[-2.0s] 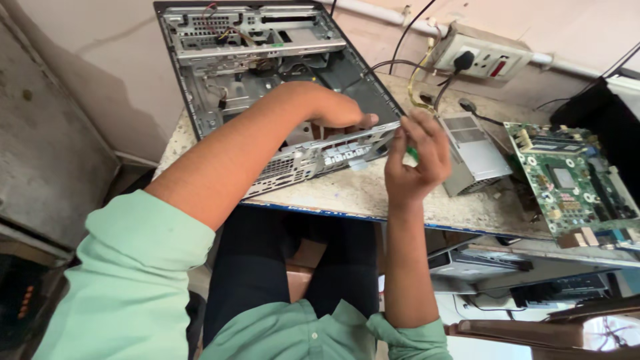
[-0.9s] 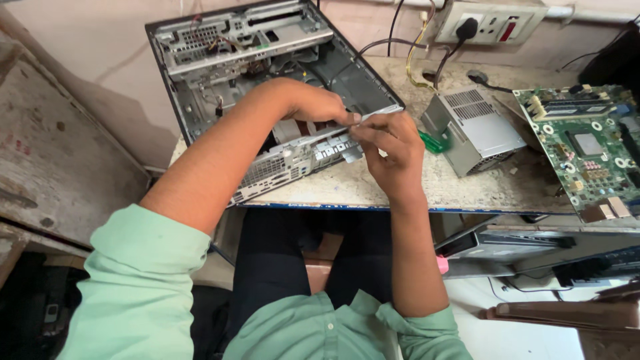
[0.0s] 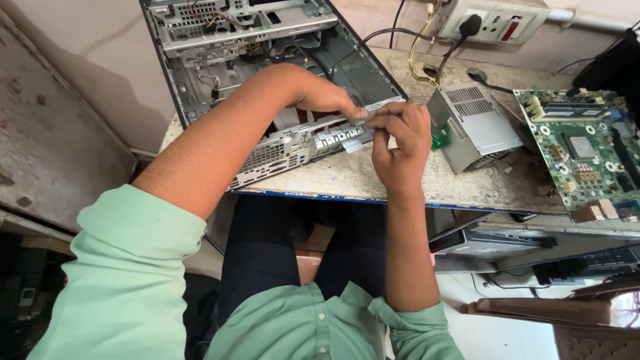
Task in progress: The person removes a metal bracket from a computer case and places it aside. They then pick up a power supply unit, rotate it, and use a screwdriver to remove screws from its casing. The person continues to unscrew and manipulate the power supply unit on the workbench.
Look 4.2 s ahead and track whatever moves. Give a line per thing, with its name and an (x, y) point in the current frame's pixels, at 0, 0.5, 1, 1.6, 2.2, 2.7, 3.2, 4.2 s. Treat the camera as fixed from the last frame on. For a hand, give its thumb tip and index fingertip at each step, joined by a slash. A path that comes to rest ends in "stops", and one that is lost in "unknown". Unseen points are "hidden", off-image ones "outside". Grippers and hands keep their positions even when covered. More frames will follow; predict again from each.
left hand: (366, 118)/(350, 115) (366, 110)/(342, 120) (367, 111)/(346, 117) (367, 112)/(346, 110) (367, 113)/(343, 111) (365, 113)/(342, 109) (363, 112)/(334, 115) (363, 105)/(338, 114)
right hand: (379, 127)/(372, 122) (379, 128)/(363, 119) (382, 126)/(370, 118) (377, 124)/(363, 117) (378, 124)/(367, 115) (377, 125)/(365, 115) (376, 123)/(367, 113) (370, 120)/(360, 111)

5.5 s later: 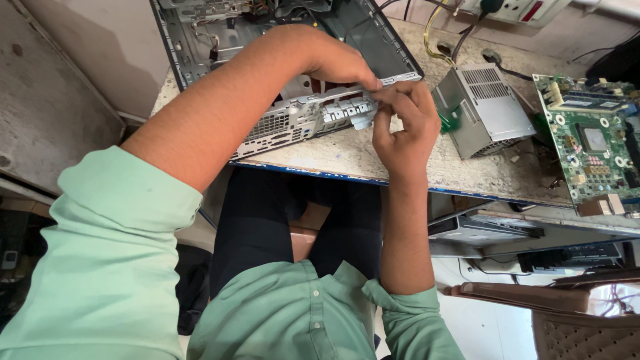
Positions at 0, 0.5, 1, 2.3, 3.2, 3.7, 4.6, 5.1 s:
open metal computer case: (280, 48) (280, 46) (281, 45) (264, 44) (267, 43) (265, 44) stops
left hand: (378, 89)/(365, 86) (378, 87)/(365, 89) (382, 87)/(346, 92) (368, 80)/(344, 97) (333, 97)/(356, 94) (330, 99)/(351, 95) (367, 66)/(334, 93) (367, 70)/(333, 94)
right hand: (386, 106)/(377, 93) (375, 102)/(377, 93) (373, 103)/(376, 97) (366, 100)/(370, 95) (383, 90)/(388, 91) (372, 97)/(372, 92) (371, 101)/(380, 85) (345, 112)/(354, 99)

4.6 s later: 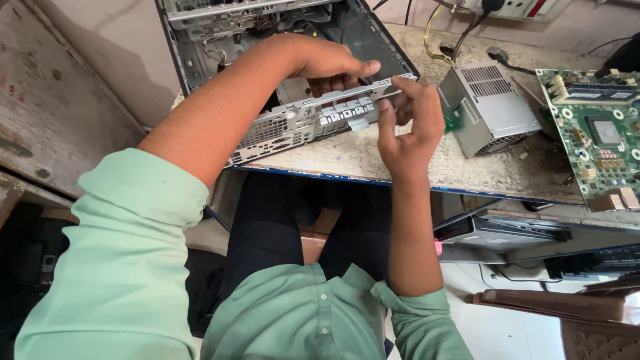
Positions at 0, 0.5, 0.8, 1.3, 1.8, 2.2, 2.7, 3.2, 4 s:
open metal computer case: (280, 55) (279, 56) (268, 57) (234, 49) (230, 29) (243, 30) (261, 35) (255, 29) (274, 16)
left hand: (378, 68)/(348, 96) (378, 72)/(347, 97) (361, 67)/(333, 82) (283, 143)/(249, 110) (274, 109)/(245, 97) (277, 110)/(252, 93) (286, 112)/(262, 92) (286, 107)/(262, 87) (293, 103)/(273, 75)
right hand: (383, 100)/(391, 85) (358, 111)/(366, 99) (340, 139)/(368, 86) (313, 138)/(336, 81) (332, 78)/(346, 56) (331, 79)/(341, 53) (336, 90)/(337, 76) (323, 118)/(335, 65) (310, 115)/(336, 67)

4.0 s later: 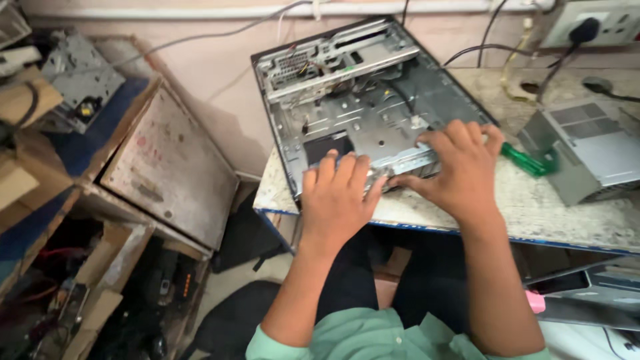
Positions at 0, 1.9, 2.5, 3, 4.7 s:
open metal computer case: (365, 108) (282, 184) outside outside hidden
left hand: (383, 179)/(365, 157) (182, 245)/(172, 253) outside outside (197, 146)/(166, 106)
right hand: (396, 185)/(421, 143) (388, 220)/(388, 185) (87, 195)/(64, 144) outside (488, 203)/(504, 185)

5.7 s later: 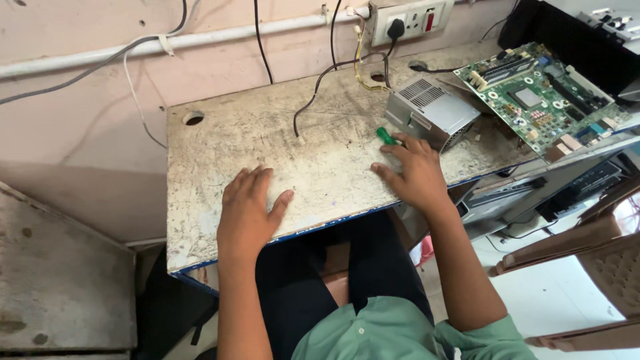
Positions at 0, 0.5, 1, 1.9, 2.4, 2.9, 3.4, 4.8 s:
grey power supply unit: (432, 112) (432, 112) (432, 112) (349, 138) (301, 152) (300, 152) (306, 152) (333, 167)
green-handled screwdriver: (384, 135) (381, 152) (447, 140) (411, 148) (407, 154) (402, 131) (380, 131) (414, 135)
left hand: (290, 193)/(268, 170) (290, 193)/(270, 170) (291, 192)/(273, 173) (300, 182)/(260, 143) (297, 186)/(249, 142) (289, 182)/(241, 142) (295, 192)/(251, 146) (292, 207)/(270, 157)
right hand: (374, 169)/(385, 150) (386, 167)/(392, 139) (431, 140)/(458, 143) (365, 159)/(387, 136) (381, 136)/(389, 143) (390, 140)/(409, 129) (361, 177)/(376, 129) (368, 155)/(355, 134)

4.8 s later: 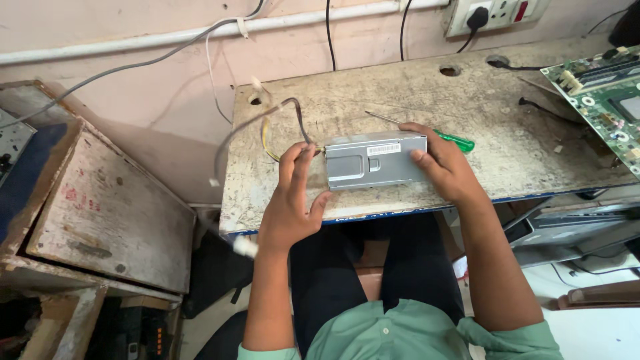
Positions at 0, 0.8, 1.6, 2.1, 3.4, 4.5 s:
grey power supply unit: (376, 162) (372, 139) (370, 138) (367, 142) stops
left hand: (327, 195)/(311, 144) (323, 173)/(299, 130) (319, 181)/(322, 162) (328, 187)/(321, 170) (326, 174)/(318, 167) (325, 187)/(322, 167)
right hand: (413, 154)/(404, 131) (429, 128)/(422, 120) (405, 164)/(408, 114) (406, 155)/(409, 123) (422, 134)/(417, 152) (418, 165)/(411, 128)

